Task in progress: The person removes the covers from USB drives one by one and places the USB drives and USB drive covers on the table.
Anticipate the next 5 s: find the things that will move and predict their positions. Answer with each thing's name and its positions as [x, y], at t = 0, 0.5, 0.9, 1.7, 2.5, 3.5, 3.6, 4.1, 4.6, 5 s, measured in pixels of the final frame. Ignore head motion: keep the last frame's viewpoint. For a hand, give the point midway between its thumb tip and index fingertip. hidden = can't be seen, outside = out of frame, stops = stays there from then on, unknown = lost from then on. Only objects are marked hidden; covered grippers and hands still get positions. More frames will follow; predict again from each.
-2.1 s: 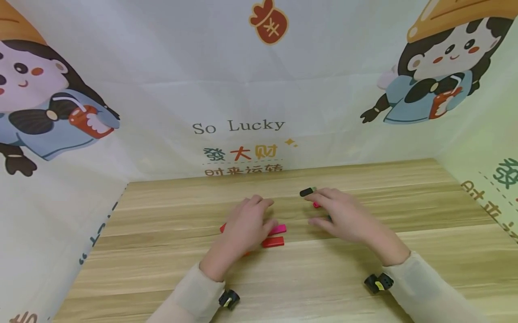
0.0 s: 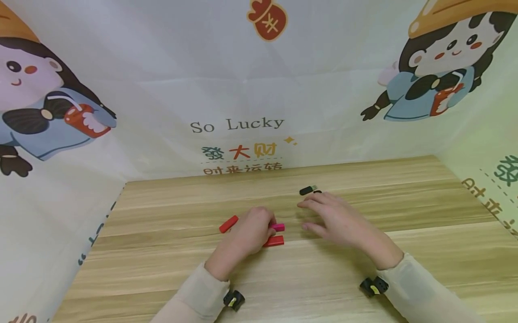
pink USB drive: [276, 228] [275, 225] [275, 221] [280, 216] [283, 206] [284, 207] stops
pink USB drive cover: [282, 227] [281, 224] [282, 220] [287, 215] [291, 206] [292, 207] stops
left hand: [266, 226] [267, 224] [268, 221] [273, 214] [277, 205] [278, 206] [279, 207] [280, 207] stops
right hand: [292, 211] [291, 211] [290, 210] [284, 209] [279, 204] [279, 206] stops

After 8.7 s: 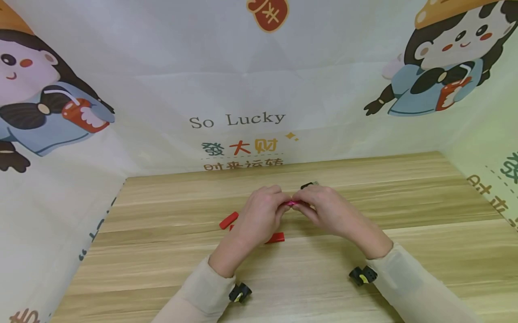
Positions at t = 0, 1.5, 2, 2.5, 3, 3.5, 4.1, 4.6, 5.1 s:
pink USB drive: [287, 203] [283, 201] [282, 200] [282, 200] [284, 199] [284, 191] [284, 188] [286, 190] [288, 193]
pink USB drive cover: [294, 203] [299, 201] [301, 199] [303, 201] [307, 202] [311, 204] [312, 206] stops
left hand: [284, 201] [279, 201] [277, 199] [277, 199] [279, 198] [279, 190] stops
right hand: [282, 202] [286, 201] [288, 200] [290, 200] [295, 202] [299, 204] [299, 206] stops

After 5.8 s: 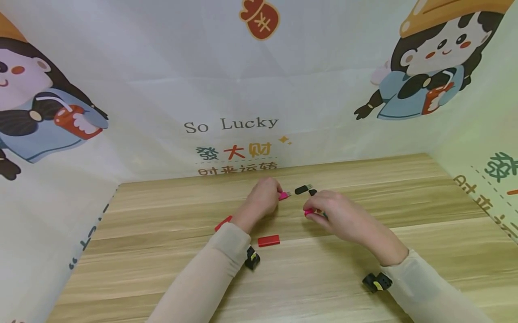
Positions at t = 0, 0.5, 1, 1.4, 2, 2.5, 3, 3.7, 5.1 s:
pink USB drive cover: [308, 212] [308, 211] [305, 207] [303, 205] [300, 201] [294, 197] [292, 198] [291, 202] [292, 202]
left hand: [273, 190] [273, 188] [270, 185] [268, 186] [266, 198] [265, 204] [264, 208] [261, 211] [258, 207]
right hand: [296, 211] [296, 210] [294, 207] [292, 204] [289, 200] [283, 197] [282, 197] [282, 198] [283, 192]

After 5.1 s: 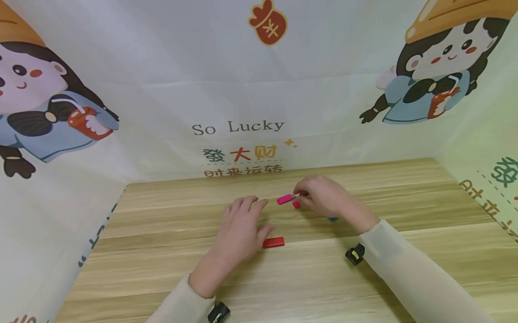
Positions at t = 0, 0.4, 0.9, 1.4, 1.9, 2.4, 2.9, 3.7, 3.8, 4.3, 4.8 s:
red USB drive with cover: [274, 242] [274, 242] [274, 242] [274, 242] [274, 242] [274, 241] [274, 242] [274, 234] [274, 232] [276, 228] [280, 221]
left hand: [263, 209] [264, 207] [265, 208] [268, 219] [268, 231] [265, 236] [265, 236] [266, 232] [267, 231] [268, 225] [272, 220]
right hand: [287, 195] [291, 197] [296, 204] [299, 210] [298, 213] [298, 215] [297, 216] [293, 215] [292, 214] [288, 213] [285, 213]

